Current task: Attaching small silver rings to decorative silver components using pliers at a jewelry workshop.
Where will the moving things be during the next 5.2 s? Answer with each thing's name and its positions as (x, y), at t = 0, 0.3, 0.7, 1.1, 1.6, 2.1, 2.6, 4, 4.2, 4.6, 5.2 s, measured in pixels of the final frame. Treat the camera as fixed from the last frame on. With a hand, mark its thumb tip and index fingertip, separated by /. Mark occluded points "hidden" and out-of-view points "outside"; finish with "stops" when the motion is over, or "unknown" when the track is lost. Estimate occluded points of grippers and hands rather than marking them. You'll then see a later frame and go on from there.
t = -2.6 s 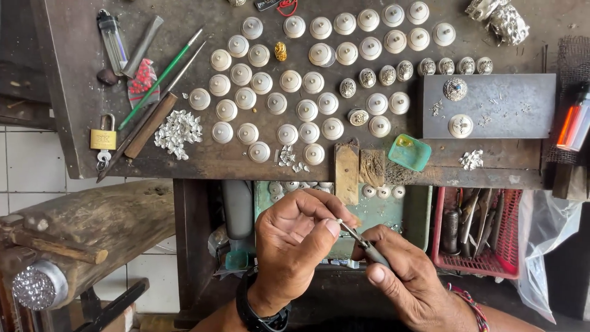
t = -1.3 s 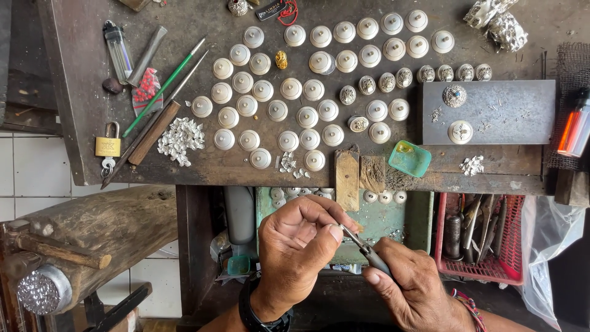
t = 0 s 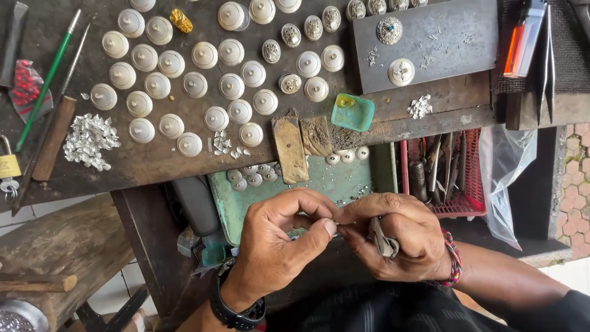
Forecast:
grey-handled pliers: (383, 240) (381, 236) (329, 229) (327, 229) (331, 226) (386, 235) (392, 225) (328, 232) (329, 232) (329, 231) (343, 228)
tiny silver piece: (336, 223) (334, 222) (282, 208) (280, 209) (282, 207) (330, 226) (349, 227) (278, 212) (279, 212) (281, 211) (278, 216)
left hand: (332, 222)/(332, 224) (330, 220)/(331, 226) (271, 210)/(271, 216) (270, 210)/(268, 215) (270, 209)/(271, 215) (323, 227)/(323, 230) (342, 228)/(342, 230) (272, 215)/(270, 220) (272, 215)/(270, 220) (275, 218)/(271, 221) (274, 219)/(274, 223)
right hand: (343, 227)/(387, 240) (339, 228)/(384, 239) (329, 248)/(322, 251) (326, 247)/(323, 252) (330, 243)/(348, 245) (343, 235)/(388, 247) (358, 227)/(393, 241) (328, 252)/(319, 254) (329, 253)/(322, 254) (329, 251)/(331, 254) (339, 249)/(340, 242)

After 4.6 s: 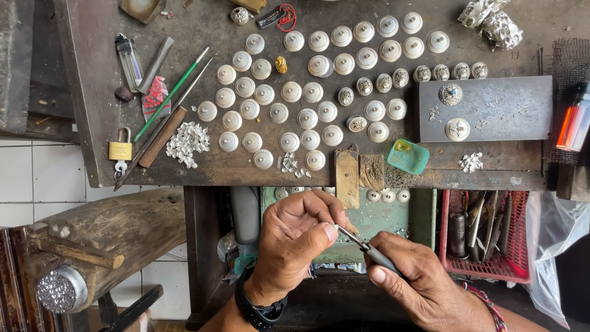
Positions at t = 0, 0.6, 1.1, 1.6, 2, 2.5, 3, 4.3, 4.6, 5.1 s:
grey-handled pliers: (375, 255) (388, 255) (437, 272) (440, 255) (385, 253) (374, 256) (373, 255) (443, 258) (432, 266) (547, 163)
tiny silver piece: (336, 227) (338, 228) (391, 256) (392, 253) (346, 230) (338, 226) (338, 225) (385, 255) hidden hidden
left hand: (334, 230)/(330, 233) (335, 231)/(334, 234) (390, 256)/(386, 256) (389, 249)/(386, 253) (342, 232)/(341, 235) (335, 228)/(332, 232) (334, 228)/(331, 232) (375, 254)/(382, 257) (380, 249)/(388, 254) (402, 256)/(400, 246)
right hand: (376, 271)/(372, 278) (384, 272)/(381, 268) (402, 266)/(435, 261) (400, 257)/(437, 273) (388, 271)/(373, 273) (377, 272)/(362, 275) (374, 272)/(366, 275) (392, 261)/(424, 256) (402, 258)/(438, 271) (519, 169)/(527, 174)

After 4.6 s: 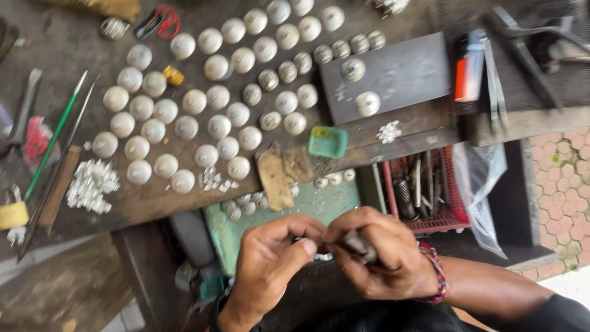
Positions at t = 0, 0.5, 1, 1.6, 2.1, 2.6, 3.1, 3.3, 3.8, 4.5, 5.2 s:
grey-handled pliers: (360, 247) (443, 119) (449, 123) (432, 120) (431, 124) (390, 180) (388, 181) (382, 198) (369, 240) (357, 215) (309, 247)
tiny silver piece: hidden hidden hidden hidden hidden hidden (188, 193) (265, 230) (327, 240) (318, 237) (264, 227)
left hand: (312, 243)/(322, 245) (346, 238)/(344, 229) (346, 236)/(339, 226) (220, 194)/(217, 185) (231, 194)/(234, 192) (189, 195)/(194, 190) (184, 197)/(183, 198) (260, 229)/(261, 227) (323, 241)/(322, 240) (314, 238)/(313, 242) (253, 235)/(251, 240)
right hand: (332, 247)/(366, 251) (421, 130)/(428, 134) (425, 131)/(417, 123) (395, 142)/(397, 132) (394, 138)/(410, 162) (361, 186)/(386, 203) (358, 187)/(365, 196) (348, 210)/(376, 225) (336, 243)/(363, 245) (332, 239)/(345, 240) (307, 266)/(301, 263)

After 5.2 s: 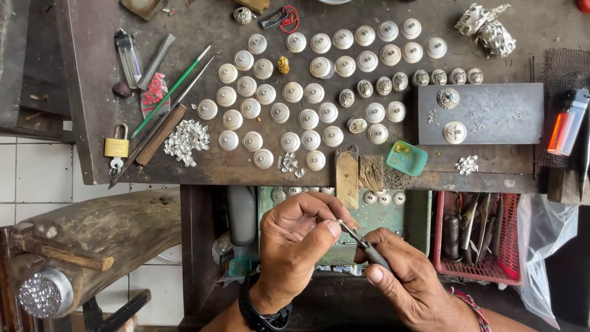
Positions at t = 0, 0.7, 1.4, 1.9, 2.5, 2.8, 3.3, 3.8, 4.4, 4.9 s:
grey-handled pliers: (372, 253) (371, 253) (372, 254) (429, 257) (419, 274) (420, 273) (375, 253) (372, 254) (372, 256) (431, 266)
tiny silver piece: (339, 221) (339, 222) (340, 224) (373, 248) (377, 253) (380, 251) (338, 225) (337, 224) (337, 225) (388, 252)
left hand: (337, 224)/(334, 229) (336, 225)/(333, 229) (337, 225)/(333, 231) (368, 248)/(364, 254) (374, 254)/(373, 257) (378, 249)/(377, 255) (336, 225)/(335, 228) (334, 224)/(331, 229) (334, 224)/(331, 229) (385, 252)/(381, 256)
right hand: (372, 269)/(356, 267) (371, 268)/(368, 272) (368, 269)/(374, 271) (388, 255)/(419, 255) (386, 263)/(426, 279) (383, 259)/(427, 276) (378, 269)/(364, 276) (377, 269)/(361, 276) (373, 270)/(385, 279) (393, 263)/(426, 253)

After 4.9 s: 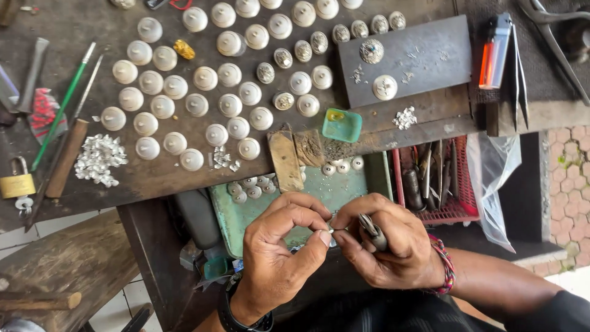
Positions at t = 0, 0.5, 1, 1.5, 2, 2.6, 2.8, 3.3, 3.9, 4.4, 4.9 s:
grey-handled pliers: (374, 233) (370, 214) (370, 218) (321, 237) (320, 236) (324, 235) (326, 234) (382, 234) (379, 203) (372, 218) (322, 233)
tiny silver piece: (331, 230) (337, 229) (324, 227) (276, 216) (275, 214) (277, 214) (279, 214) (335, 230) (340, 216) (336, 223) (276, 212)
left hand: (326, 231)/(325, 234) (331, 231)/(329, 229) (321, 227)/(317, 233) (269, 221)/(269, 229) (272, 221)/(268, 225) (272, 222)/(270, 224) (271, 220)/(269, 225) (332, 233)/(330, 235) (337, 222)/(331, 213) (330, 224)/(332, 226) (272, 217)/(272, 221)
right hand: (340, 237)/(365, 223) (344, 228)/(371, 237) (340, 233)/(372, 243) (322, 255)/(312, 258) (323, 256)/(314, 255) (325, 251)/(330, 253) (325, 251)/(343, 253) (343, 235)/(371, 221) (355, 216)/(383, 229) (347, 226)/(380, 238) (325, 252)/(318, 256)

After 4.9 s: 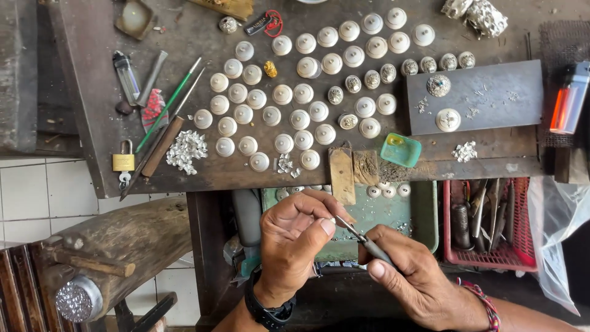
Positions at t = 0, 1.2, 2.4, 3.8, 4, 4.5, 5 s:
grey-handled pliers: (372, 247) (372, 249) (431, 249) (553, 135) (545, 137) (520, 176) (517, 159)
tiny silver piece: (333, 219) (331, 218) (390, 251) hidden hidden hidden hidden
left hand: (330, 222)/(330, 226) (328, 223)/(326, 225) (373, 243)/(380, 240) (399, 248)/(391, 251) (394, 247)/(376, 258) (285, 171)/(287, 163) (292, 166)/(294, 165)
right hand: (375, 264)/(364, 269) (371, 265)/(382, 271) (410, 259)/(439, 279) (521, 147)/(508, 149) (498, 152)/(512, 166) (473, 171)/(480, 174) (457, 170)/(483, 195)

